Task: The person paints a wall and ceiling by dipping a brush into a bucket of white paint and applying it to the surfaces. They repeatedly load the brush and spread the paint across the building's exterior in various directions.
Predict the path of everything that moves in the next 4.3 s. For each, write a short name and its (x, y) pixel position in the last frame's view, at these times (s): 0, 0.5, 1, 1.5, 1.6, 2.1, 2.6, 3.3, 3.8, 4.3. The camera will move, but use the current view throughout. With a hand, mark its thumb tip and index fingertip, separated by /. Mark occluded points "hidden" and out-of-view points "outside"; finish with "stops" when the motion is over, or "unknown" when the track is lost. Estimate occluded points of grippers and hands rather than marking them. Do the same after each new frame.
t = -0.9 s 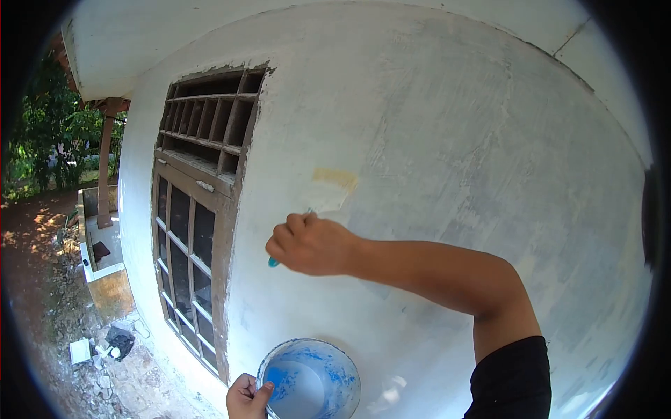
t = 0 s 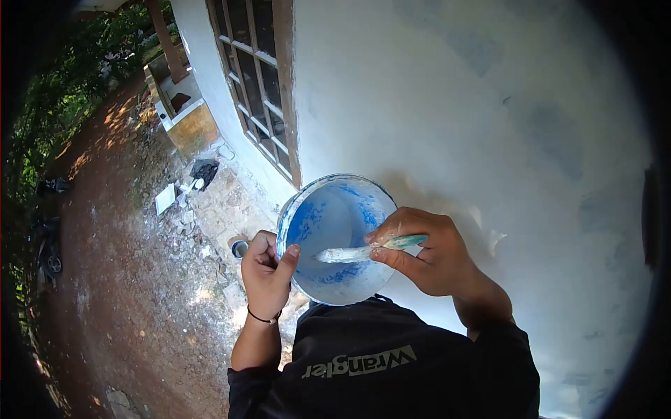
blue paint bucket: (338, 239) (336, 244) (343, 242) (345, 242) (345, 242) (345, 242) (349, 242) (343, 246) (343, 234) (336, 169)
paintbrush with teal handle: (365, 251) (346, 249) (343, 245) (347, 250) (347, 250) (346, 256) (349, 254) (370, 227) (362, 233) outside
left hand: (295, 244)/(284, 253) (300, 255)/(289, 263) (308, 253)/(297, 259) (311, 252)/(302, 256) (310, 252)/(301, 257) (308, 254)/(299, 259) (313, 252)/(303, 259) (308, 254)/(300, 263) (310, 239)/(299, 253) (291, 172)/(275, 187)
right hand: (378, 256)/(377, 246) (345, 258)/(347, 248) (338, 253)/(341, 244) (344, 258)/(342, 248) (345, 260)/(341, 250) (351, 265)/(341, 256) (352, 262)/(344, 255) (372, 229)/(372, 223) (364, 234)/(367, 229) unknown

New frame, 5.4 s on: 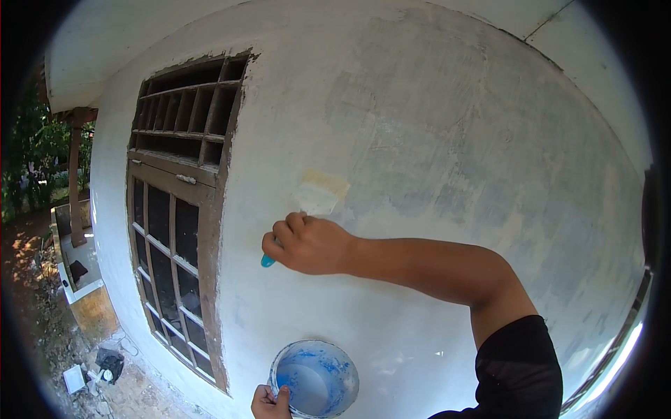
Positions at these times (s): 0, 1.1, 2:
blue paint bucket: (313, 379) (321, 405) (362, 397)
paintbrush with teal handle: (306, 213) (295, 243) (392, 388)
left hand: (283, 389)/(276, 400) (293, 418)/outside (333, 410)/outside
right hand: (284, 245)/(280, 231) (274, 275)/(272, 266) (398, 390)/(389, 381)

